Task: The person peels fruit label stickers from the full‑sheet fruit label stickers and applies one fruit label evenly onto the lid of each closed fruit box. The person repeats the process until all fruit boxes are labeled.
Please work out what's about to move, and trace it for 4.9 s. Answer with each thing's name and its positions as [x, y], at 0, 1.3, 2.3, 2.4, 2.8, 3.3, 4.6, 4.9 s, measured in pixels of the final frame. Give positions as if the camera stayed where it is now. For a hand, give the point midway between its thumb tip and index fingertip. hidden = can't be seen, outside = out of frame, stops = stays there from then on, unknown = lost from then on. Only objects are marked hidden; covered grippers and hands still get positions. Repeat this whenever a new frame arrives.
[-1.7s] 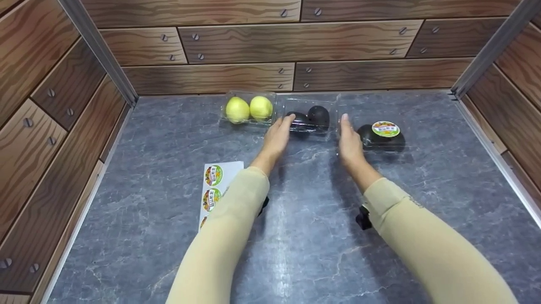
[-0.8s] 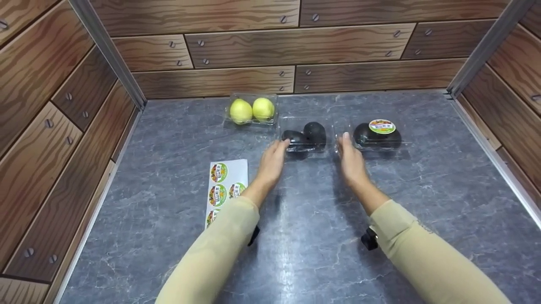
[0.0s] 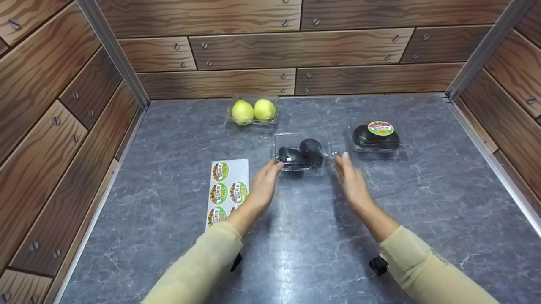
clear plastic box of avocados: [303, 155] [305, 167] stops
left hand: [285, 165] [283, 181] [283, 179] [283, 180] [283, 180] [283, 180] [234, 165] [223, 169]
right hand: [346, 160] [351, 177] [351, 176] [351, 176] [351, 177] [351, 177] [292, 169] [261, 180]

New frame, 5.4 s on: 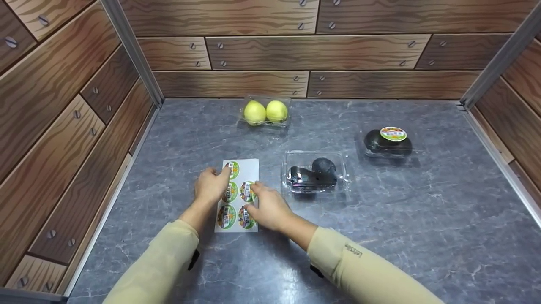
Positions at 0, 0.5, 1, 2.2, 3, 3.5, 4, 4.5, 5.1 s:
white sheet of fruit labels: [238, 194] [238, 194] [238, 194] [238, 192] [238, 191] [238, 178] [250, 163] [267, 160] [270, 158]
oval fruit label sticker: [232, 170] [232, 170] [232, 169] [233, 166] [232, 163] [233, 151] [243, 136] [265, 134] [268, 131]
left hand: [231, 172] [233, 174] [233, 175] [241, 175] [236, 175] [236, 161] [243, 143] [260, 145] [265, 150]
right hand: [257, 197] [259, 198] [261, 200] [261, 201] [261, 200] [261, 182] [281, 160] [295, 152] [297, 152]

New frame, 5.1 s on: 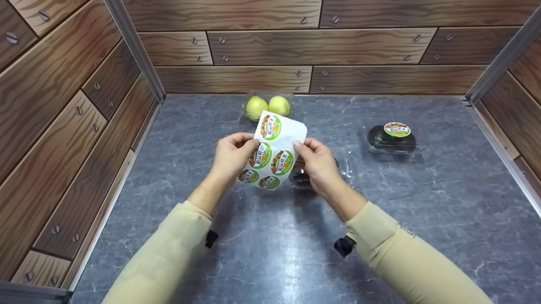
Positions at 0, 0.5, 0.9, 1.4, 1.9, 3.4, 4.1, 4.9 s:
white sheet of fruit labels: [272, 154] [269, 157] [270, 156] [271, 159] [270, 161] [271, 169] stops
oval fruit label sticker: [270, 127] [266, 130] [268, 128] [272, 131] [270, 133] [271, 140] [273, 142] [282, 142]
left hand: [267, 146] [267, 147] [269, 146] [272, 146] [275, 146] [280, 148] [279, 149] [277, 152]
right hand: [300, 148] [309, 137] [294, 137] [285, 142] [283, 145] [283, 148] [285, 148] [293, 144]

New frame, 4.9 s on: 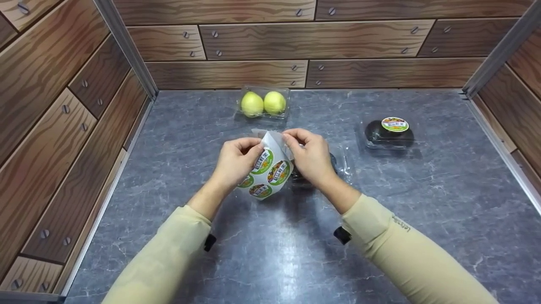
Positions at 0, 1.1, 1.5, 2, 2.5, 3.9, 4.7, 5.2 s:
white sheet of fruit labels: [269, 165] [266, 165] [266, 163] [264, 164] [262, 167] [234, 172] [229, 181] [227, 184]
oval fruit label sticker: [278, 139] [281, 134] [283, 133] [284, 132] [283, 132] [295, 134] [301, 135] [303, 137]
left hand: [273, 150] [270, 152] [269, 152] [267, 152] [262, 154] [227, 155] [220, 159] [222, 159]
right hand: [290, 141] [298, 136] [301, 134] [303, 133] [303, 134] [316, 135] [321, 138] [324, 139]

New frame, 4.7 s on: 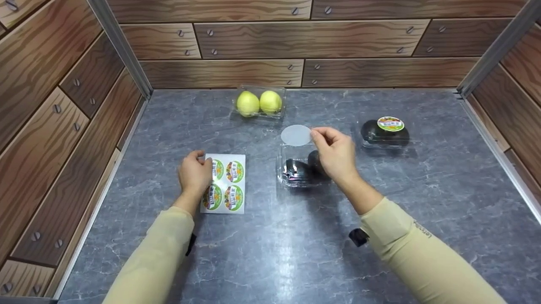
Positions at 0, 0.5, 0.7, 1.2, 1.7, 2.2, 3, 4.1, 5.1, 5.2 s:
oval fruit label sticker: [297, 135] [299, 137] [301, 136] [303, 134] [302, 133] [301, 134] [309, 144] [310, 129] [313, 139] [313, 140]
left hand: [216, 159] [217, 159] [229, 149] [290, 145] [315, 149] [316, 148] [309, 141] [310, 134] [309, 149] [310, 150]
right hand: [317, 137] [320, 139] [322, 139] [324, 140] [323, 140] [322, 141] [328, 143] [324, 143] [333, 146] [334, 146]

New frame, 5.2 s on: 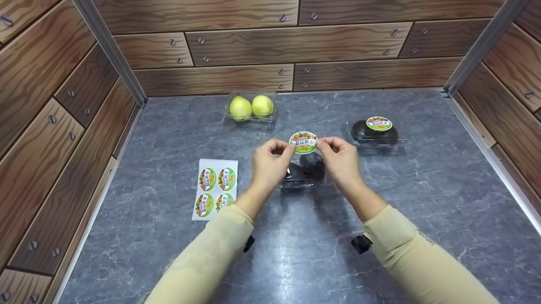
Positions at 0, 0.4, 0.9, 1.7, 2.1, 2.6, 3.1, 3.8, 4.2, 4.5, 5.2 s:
oval fruit label sticker: [303, 142] [305, 145] [305, 149] [304, 152] [305, 154] [304, 156] stops
left hand: [300, 152] [300, 153] [299, 156] [298, 156] [300, 158] [298, 161] stops
right hand: [324, 147] [325, 149] [324, 152] [324, 157] [323, 157] [323, 159] stops

